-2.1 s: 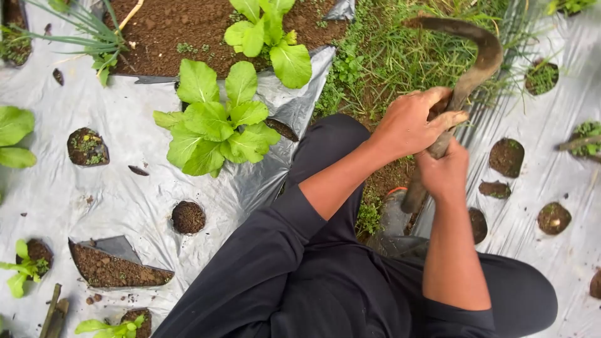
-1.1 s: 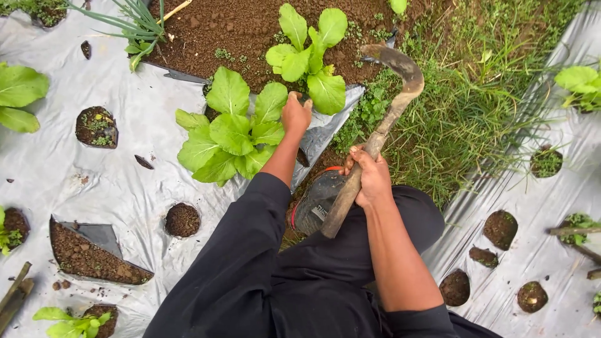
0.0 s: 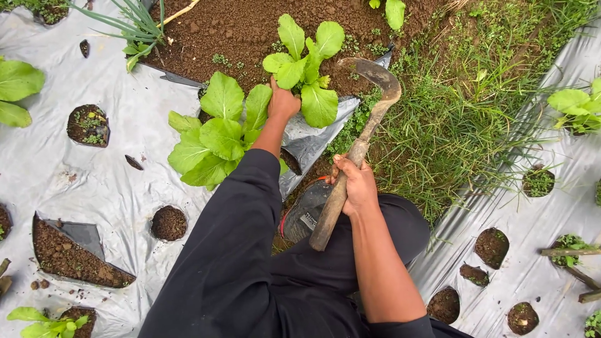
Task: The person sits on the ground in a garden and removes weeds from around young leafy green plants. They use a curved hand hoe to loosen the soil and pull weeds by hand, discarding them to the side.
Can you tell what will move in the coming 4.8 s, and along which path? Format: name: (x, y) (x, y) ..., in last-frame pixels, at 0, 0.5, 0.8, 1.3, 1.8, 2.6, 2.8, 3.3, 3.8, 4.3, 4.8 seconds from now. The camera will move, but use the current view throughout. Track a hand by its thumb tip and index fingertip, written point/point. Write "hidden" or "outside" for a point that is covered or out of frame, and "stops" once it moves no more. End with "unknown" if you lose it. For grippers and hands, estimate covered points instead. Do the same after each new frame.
curved hand hoe with wooden handle: (360, 148) (356, 148) (352, 148) (355, 149) (360, 151) (360, 155) (360, 153) (365, 153) (373, 150) stops
left hand: (295, 92)/(270, 75) (294, 89)/(272, 81) (291, 90)/(280, 89) (285, 98)/(278, 92) (350, 159)/(353, 158) (295, 107)/(292, 99) (294, 95)/(294, 97) (304, 89)/(304, 89) (324, 66)/(322, 66) (311, 62)/(304, 64) (306, 71)/(300, 74)
right hand: (336, 157)/(342, 160) (333, 158)/(339, 160) (330, 159)/(335, 162) (332, 160)/(338, 161) (336, 159)/(342, 162) (338, 162)/(343, 164) (336, 162)/(341, 164) (341, 160)/(346, 162) (351, 158)/(353, 159) stops

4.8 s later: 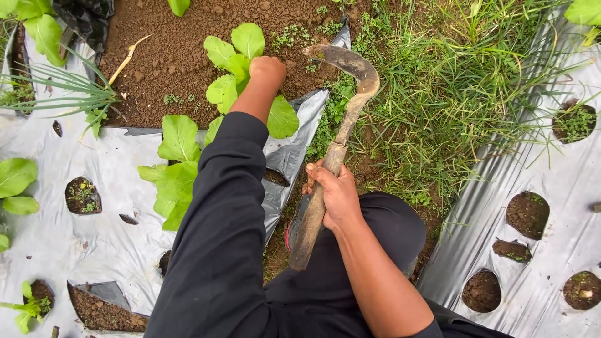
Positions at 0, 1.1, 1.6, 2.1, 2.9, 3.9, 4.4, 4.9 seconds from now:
curved hand hoe with wooden handle: (336, 152) (336, 153) (338, 151) (343, 147) (347, 151) (373, 138) stops
left hand: (275, 72)/(272, 75) (270, 69)/(265, 72) (265, 48)/(266, 46) (270, 49)/(270, 45) (289, 55)/(288, 43) (278, 52)/(273, 47) (283, 56)/(277, 45) (287, 54)/(290, 44)
right hand: (313, 170)/(317, 167) (314, 172)/(316, 167) (313, 167)/(319, 164) (314, 161)/(320, 162) (318, 163)/(325, 163) (338, 153)/(345, 152) stops

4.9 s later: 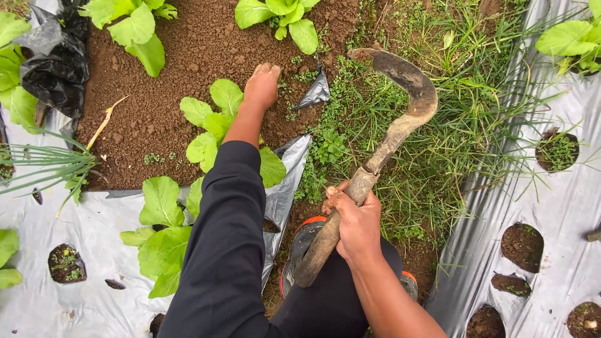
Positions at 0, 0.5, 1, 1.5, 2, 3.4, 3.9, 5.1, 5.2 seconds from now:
left hand: (274, 84)/(277, 73) (272, 84)/(279, 82) (281, 87)/(280, 83) (279, 89)/(278, 87) (285, 86)/(282, 81) (285, 87)/(284, 84) (289, 96)/(293, 97) (289, 106)/(291, 100) (288, 112)/(295, 99)

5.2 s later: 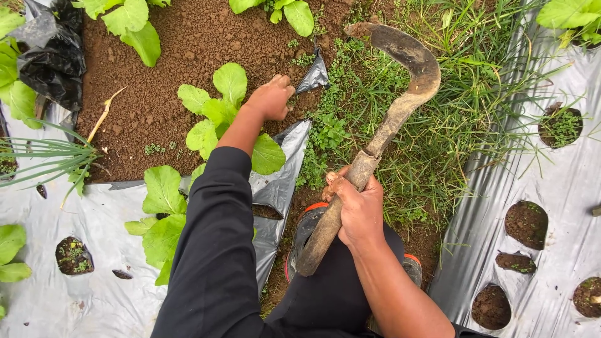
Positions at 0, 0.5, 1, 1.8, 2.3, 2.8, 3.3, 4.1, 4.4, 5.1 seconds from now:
curved hand hoe with wooden handle: (366, 161) (369, 162) (401, 173) (544, 281) (522, 242) (494, 226) (488, 225) outside outside (189, 237)
left hand: (284, 105)/(291, 92) (283, 95)/(286, 90) (323, 96)/(328, 87) (386, 228)/(398, 235) (363, 252)/(363, 256) (359, 268)/(373, 258) (383, 277)/(395, 269) (326, 281)/(347, 283) (275, 244)/(283, 239) (191, 206)/(196, 198)
right hand: (332, 180)/(339, 177) (333, 180)/(341, 177) (367, 186)/(369, 181) (484, 275)/(492, 279) (464, 249)/(477, 252) (452, 227)/(462, 230) (450, 231)/(456, 232) outside outside (185, 248)/(189, 245)

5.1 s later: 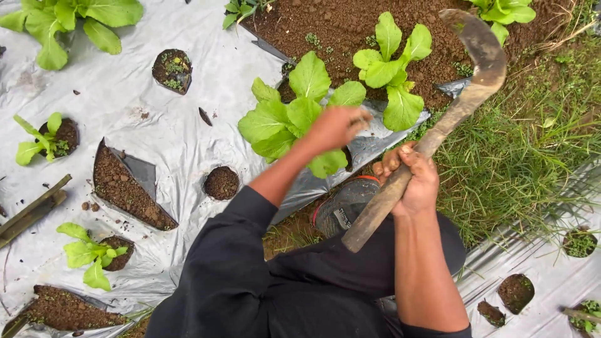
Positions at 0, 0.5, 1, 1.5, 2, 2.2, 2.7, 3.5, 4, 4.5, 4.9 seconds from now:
curved hand hoe with wooden handle: (427, 146) (400, 131) (401, 128) stops
left hand: (361, 123)/(368, 120) (300, 29)/(302, 19) (295, 32)/(297, 32) (299, 34)/(297, 33) (303, 29)/(304, 29) (309, 36)/(308, 36) (308, 36)/(307, 30) (318, 39)/(321, 37) (319, 41)/(317, 40) (323, 42)/(322, 46) (320, 43)/(318, 43)
right hand: (404, 152)/(408, 151) (372, 146)/(376, 145) (374, 139)/(378, 140) stops

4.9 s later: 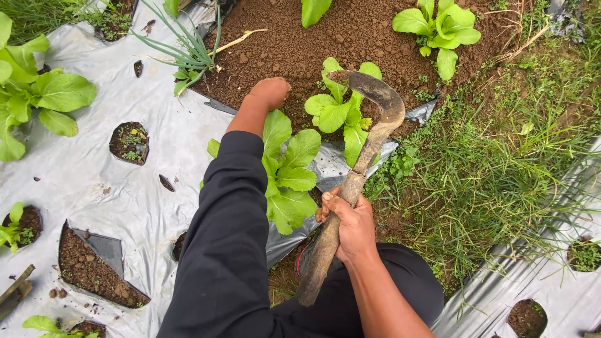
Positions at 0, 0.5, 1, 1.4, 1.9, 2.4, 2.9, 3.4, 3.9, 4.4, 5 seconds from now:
curved hand hoe with wooden handle: (355, 181) (355, 181) (354, 181) (353, 181) (357, 183) (360, 189) (360, 184) (362, 177) (361, 176) (363, 177) (366, 176)
left hand: (282, 96)/(281, 96) (283, 98)/(285, 100) (299, 92)/(301, 91) (299, 93)/(303, 94) (305, 111)/(306, 111) (306, 110)/(307, 111) (295, 81)/(297, 80) (316, 82)/(317, 72) (310, 82)/(312, 83) (314, 95)/(326, 78) (315, 83)/(318, 81)
right hand: (327, 196)/(332, 197) (328, 195)/(332, 195) (326, 195)/(332, 196) (326, 195)/(331, 196) (330, 197)/(335, 197) (332, 201)/(337, 200) (333, 196)/(337, 196) (333, 189)/(337, 188) stops

